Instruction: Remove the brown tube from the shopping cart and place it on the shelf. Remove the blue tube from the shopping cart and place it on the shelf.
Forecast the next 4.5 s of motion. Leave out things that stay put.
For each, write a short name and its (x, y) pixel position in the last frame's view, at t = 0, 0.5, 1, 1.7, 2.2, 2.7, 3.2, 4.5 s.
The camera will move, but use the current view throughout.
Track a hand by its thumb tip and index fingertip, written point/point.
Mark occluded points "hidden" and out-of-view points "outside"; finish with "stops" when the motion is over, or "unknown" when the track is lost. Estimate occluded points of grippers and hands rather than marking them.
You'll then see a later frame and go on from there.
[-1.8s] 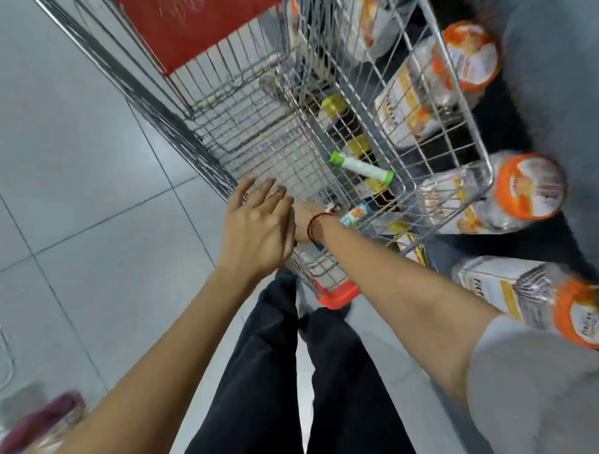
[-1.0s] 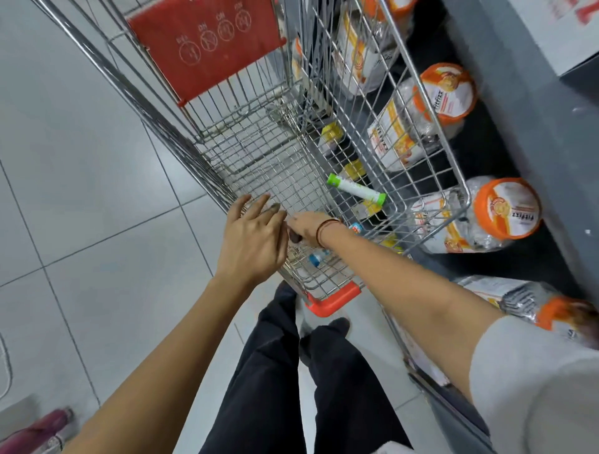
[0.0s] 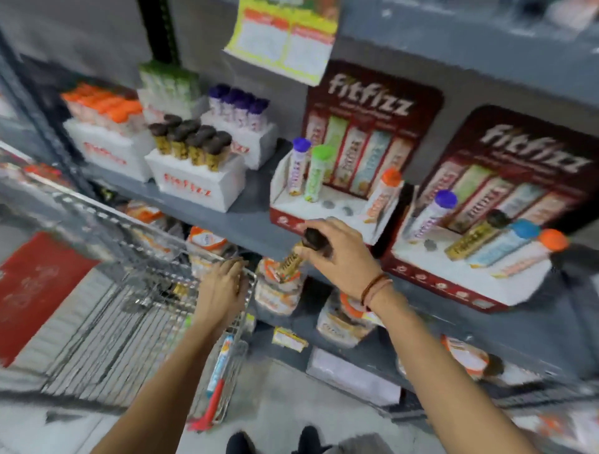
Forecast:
brown tube with dark cap: (299, 255) (439, 262) (422, 251) (348, 176) (340, 177) (336, 181) stops
left hand: (241, 278)/(244, 267) (352, 282)/(350, 272) (346, 285)/(348, 266) (299, 257)/(292, 239) (295, 258)/(292, 239) (293, 259)/(293, 238) (195, 279)/(195, 268) (141, 366)/(140, 362)
right hand: (298, 249)/(303, 229) (427, 233)/(439, 235) (431, 236)/(420, 222) (355, 153)/(357, 142) (341, 155)/(343, 141) (331, 167)/(338, 149) (254, 216)/(255, 210) (210, 384)/(202, 385)

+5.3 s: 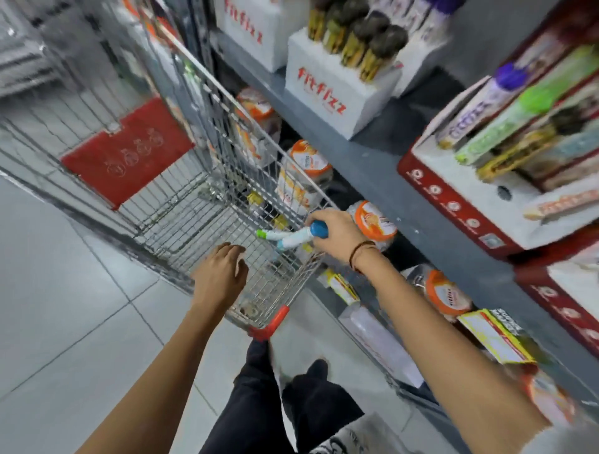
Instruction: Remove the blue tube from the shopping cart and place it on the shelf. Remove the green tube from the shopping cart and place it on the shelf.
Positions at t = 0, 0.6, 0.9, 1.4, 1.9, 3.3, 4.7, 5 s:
blue tube with blue cap: (301, 236) (526, 264) outside outside (596, 174) (566, 169) stops
left hand: (240, 265)/(241, 253) (422, 245)/(416, 228) (453, 274)/(447, 255) (434, 269)/(457, 247) (437, 267)/(460, 243) (365, 213)/(372, 194) (230, 255)/(220, 257) (230, 256)/(220, 257)
right hand: (317, 240)/(310, 228) (545, 255)/(553, 218) outside outside outside (516, 155)/(525, 137) (294, 235)/(294, 238) (294, 226)/(292, 234)

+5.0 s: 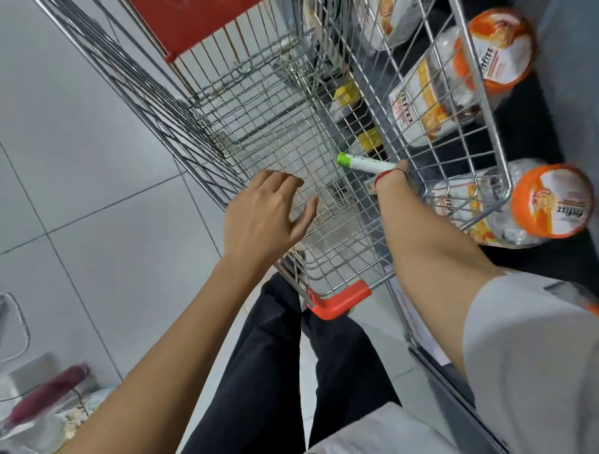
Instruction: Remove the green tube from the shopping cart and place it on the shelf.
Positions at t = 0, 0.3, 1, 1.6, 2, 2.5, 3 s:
green tube with green cap: (370, 166) (370, 165) (583, 249) hidden hidden hidden hidden
left hand: (314, 194)/(297, 188) (313, 193)/(297, 190) (405, 198)/(422, 180) outside outside outside outside
right hand: (398, 161)/(391, 171) (392, 157)/(391, 173) (564, 206)/(571, 201) unknown

